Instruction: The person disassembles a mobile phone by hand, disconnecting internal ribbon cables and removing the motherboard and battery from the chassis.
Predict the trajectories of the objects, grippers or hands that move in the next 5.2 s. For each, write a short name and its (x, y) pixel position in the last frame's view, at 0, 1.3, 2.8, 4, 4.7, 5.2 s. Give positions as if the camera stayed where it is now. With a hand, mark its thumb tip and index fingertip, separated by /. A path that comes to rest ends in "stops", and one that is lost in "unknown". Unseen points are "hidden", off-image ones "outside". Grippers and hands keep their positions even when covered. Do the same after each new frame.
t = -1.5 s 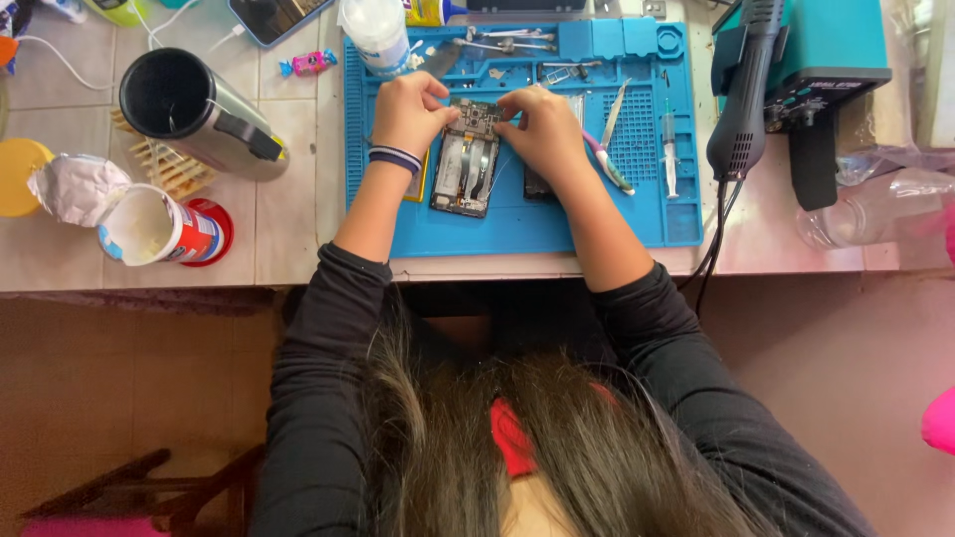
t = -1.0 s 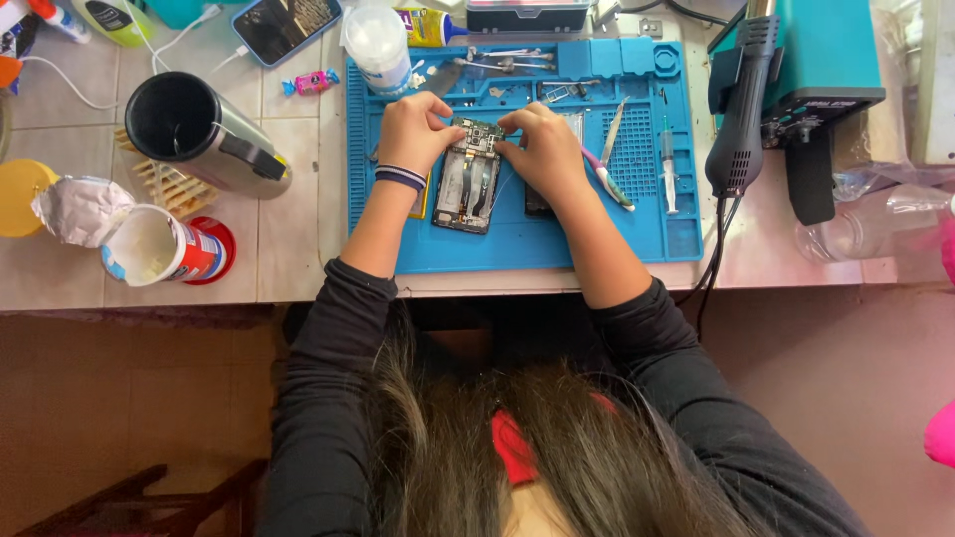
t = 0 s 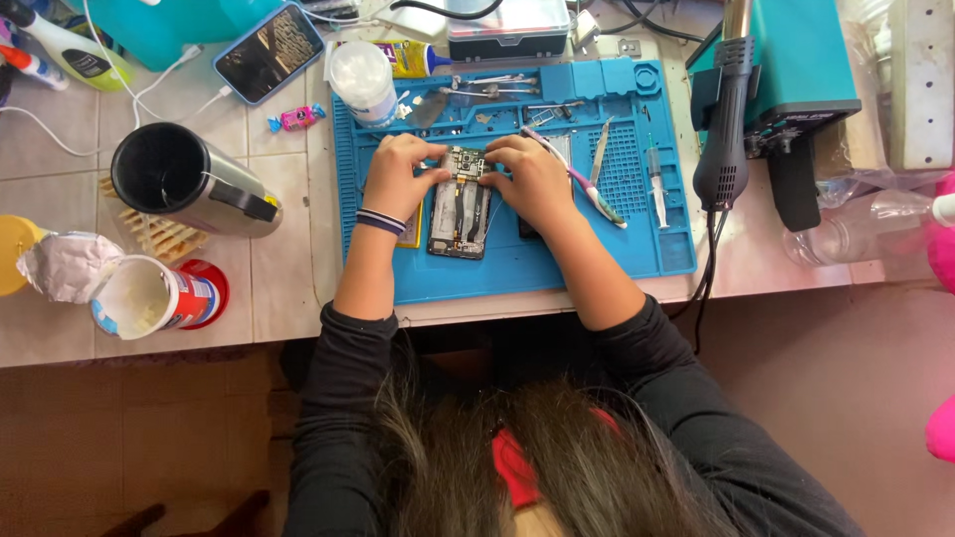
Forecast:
left hand: (447, 172)/(446, 149) (452, 264)/(439, 212) (464, 252)/(437, 206) (463, 250)/(439, 210) (437, 180)/(420, 180) (430, 165)/(427, 180)
right hand: (481, 178)/(486, 160) (515, 174)/(498, 145) (470, 148)/(448, 122) (448, 156)/(442, 135) (475, 143)/(469, 128) (479, 139)/(477, 126)

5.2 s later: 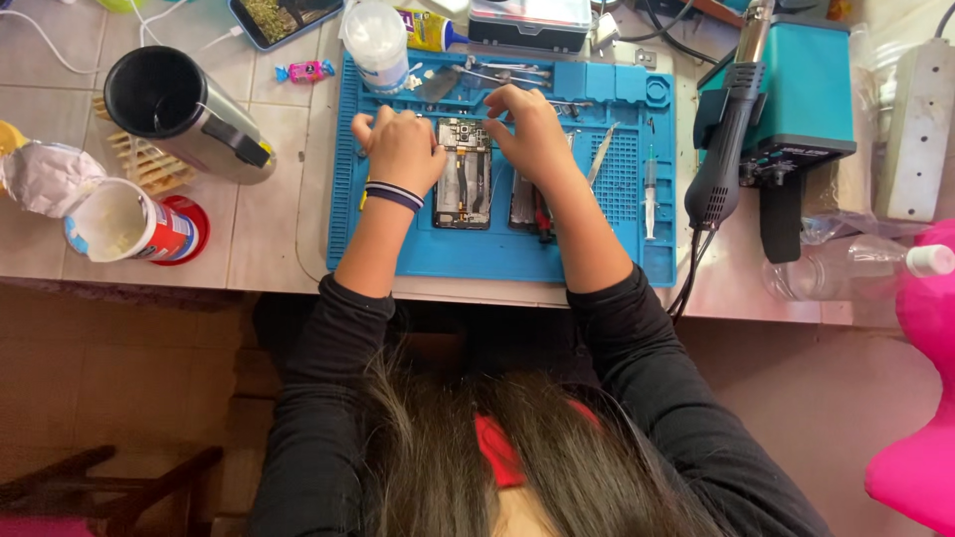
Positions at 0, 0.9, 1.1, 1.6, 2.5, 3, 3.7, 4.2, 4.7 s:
left hand: (435, 141)/(429, 156) (457, 152)/(454, 122) (457, 153)/(455, 115) (455, 156)/(453, 119) (449, 122)/(446, 122) (453, 118)/(450, 118) (464, 143)/(458, 140) (458, 151)/(441, 160) (460, 149)/(440, 159)
right hand: (487, 122)/(487, 109) (487, 159)/(482, 123) (487, 160)/(479, 123) (488, 162)/(476, 109) (475, 149)/(479, 118) (476, 146)/(488, 114) (476, 146)/(496, 109) (472, 154)/(497, 116) (481, 146)/(498, 111)

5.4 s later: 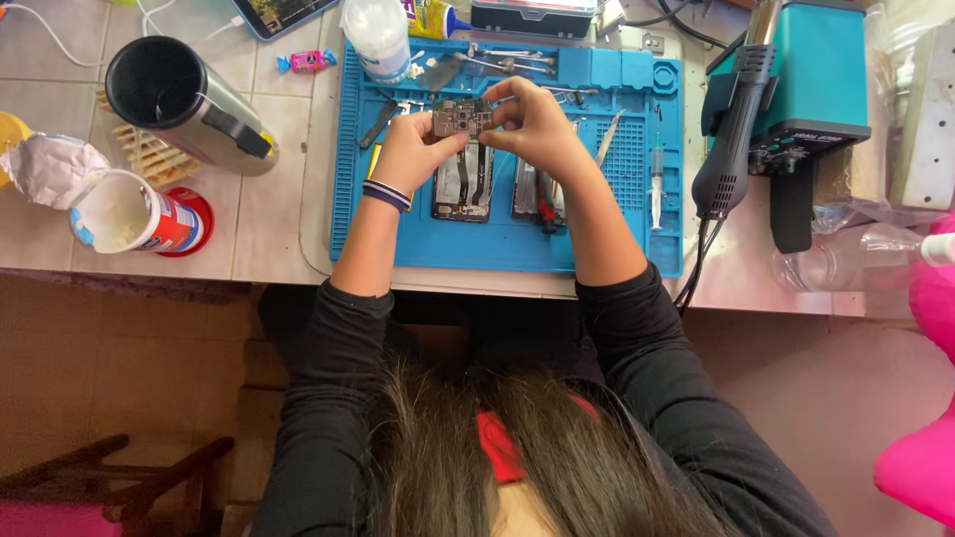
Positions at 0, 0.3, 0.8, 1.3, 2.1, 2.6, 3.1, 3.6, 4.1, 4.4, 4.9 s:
phone motherboard: (463, 118) (463, 123) (461, 125) (469, 117) (468, 133) (463, 212) (464, 243) (467, 245) stops
yellow-edged phone battery: (373, 164) (373, 164) (373, 164) (373, 164) (392, 198) (382, 209) (372, 217) (403, 190) (461, 156) stops
left hand: (469, 135)/(464, 137) (468, 142)/(462, 145) (465, 146)/(449, 153) (446, 132)/(435, 118) (416, 192)/(371, 130) (386, 181)/(357, 148) (376, 180)/(358, 165) (394, 162)/(395, 142) (444, 144)/(436, 94) (454, 154)/(443, 105) (450, 159)/(421, 97)
right hand: (481, 139)/(485, 104) (483, 142)/(492, 112) (480, 146)/(490, 115) (489, 110)/(498, 124) (491, 138)/(503, 145) (489, 230)/(488, 224) (498, 257)/(483, 258) (506, 257)/(497, 261) (496, 159)/(495, 96) (486, 154)/(478, 114) (490, 162)/(486, 97)

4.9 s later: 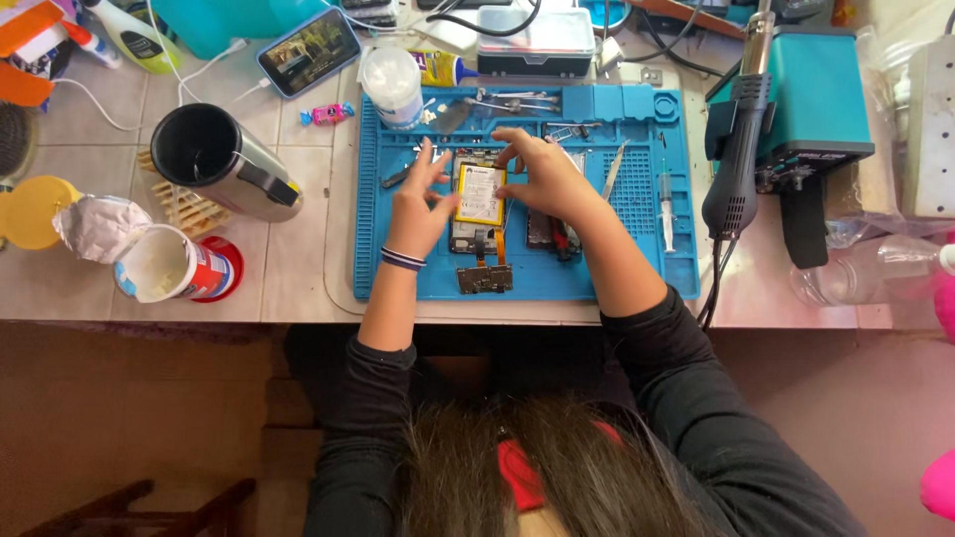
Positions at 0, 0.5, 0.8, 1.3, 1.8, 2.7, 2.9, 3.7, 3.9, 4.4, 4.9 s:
left hand: (460, 196)/(431, 140) (455, 196)/(439, 155) (459, 266)/(452, 166) (464, 264)/(459, 173) (464, 263)/(465, 197) (464, 260)/(464, 193) (464, 260)/(463, 193) (476, 306)/(457, 254) (481, 301)/(463, 275) (480, 301)/(473, 284) (481, 275)/(473, 257)
right hand: (498, 196)/(492, 137) (496, 203)/(486, 147) (494, 204)/(486, 148) (499, 208)/(488, 160) (499, 208)/(488, 170) (501, 180)/(492, 180) (497, 174)/(491, 167) (534, 145)/(539, 134) (531, 149)/(529, 137) (513, 157)/(513, 149) (496, 182)/(489, 168)

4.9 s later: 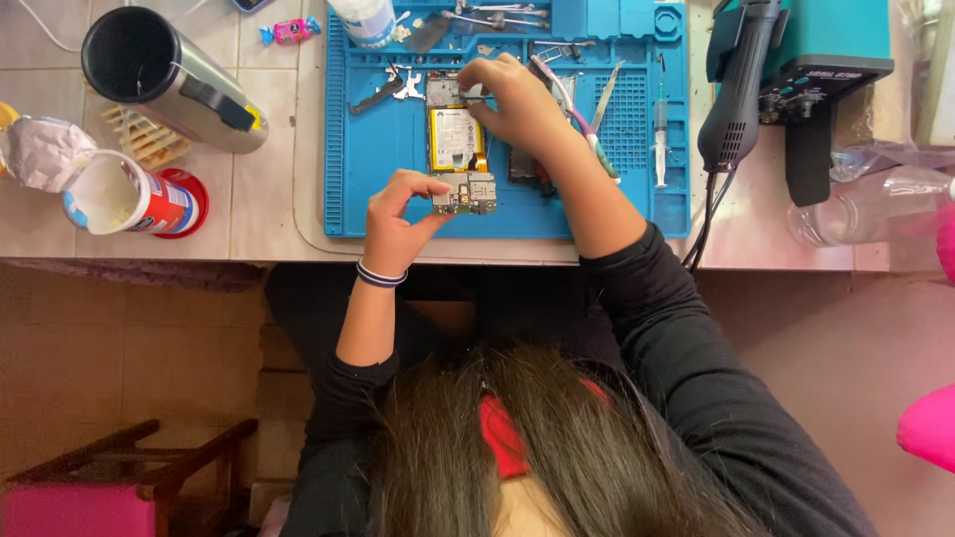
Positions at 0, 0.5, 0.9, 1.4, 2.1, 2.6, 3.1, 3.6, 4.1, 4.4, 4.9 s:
phone motherboard: (464, 194) (457, 194) (456, 194) (459, 196) (456, 163) (451, 81) (454, 84) stops
left hand: (454, 208)/(444, 188) (443, 207)/(437, 188) (440, 208)/(435, 190) (440, 205)/(439, 192) (439, 172)/(433, 157) (437, 73)/(437, 76) (432, 76)/(426, 67) (432, 75)/(424, 71) (443, 76)/(431, 67) (444, 77)/(431, 67) (438, 81)/(434, 65)
right hand: (473, 107)/(464, 90) (473, 116)/(467, 87) (479, 103)/(481, 75) (482, 103)/(485, 72) (481, 101)/(482, 79) (483, 108)/(483, 80) (493, 98)/(487, 60) (488, 106)/(486, 67) (490, 106)/(489, 75) (492, 105)/(489, 75) (495, 106)/(489, 65)

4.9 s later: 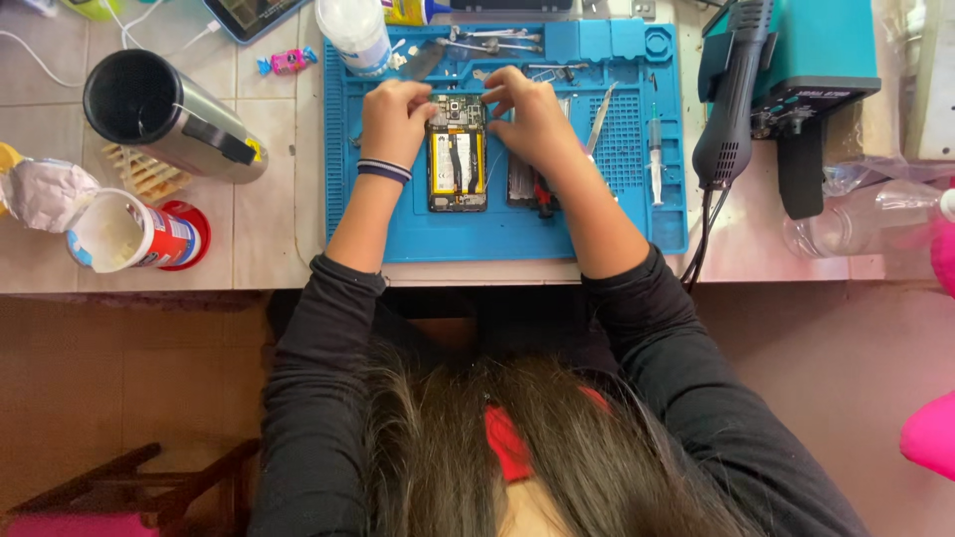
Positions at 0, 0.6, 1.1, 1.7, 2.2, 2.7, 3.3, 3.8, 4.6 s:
left hand: (436, 104)/(432, 89) (434, 112)/(434, 105) (432, 114)/(436, 107) (435, 114)/(441, 103) (448, 123)/(441, 104) (447, 124)/(442, 104) (454, 128)/(466, 130) (454, 128)/(460, 142) (441, 130)/(449, 132)
right hand: (494, 128)/(487, 88) (491, 137)/(485, 80) (489, 129)/(488, 66) (486, 121)/(481, 91) (491, 124)/(482, 102) (479, 128)/(483, 104) (481, 131)/(482, 97) (500, 111)/(482, 102) (507, 131)/(467, 107)

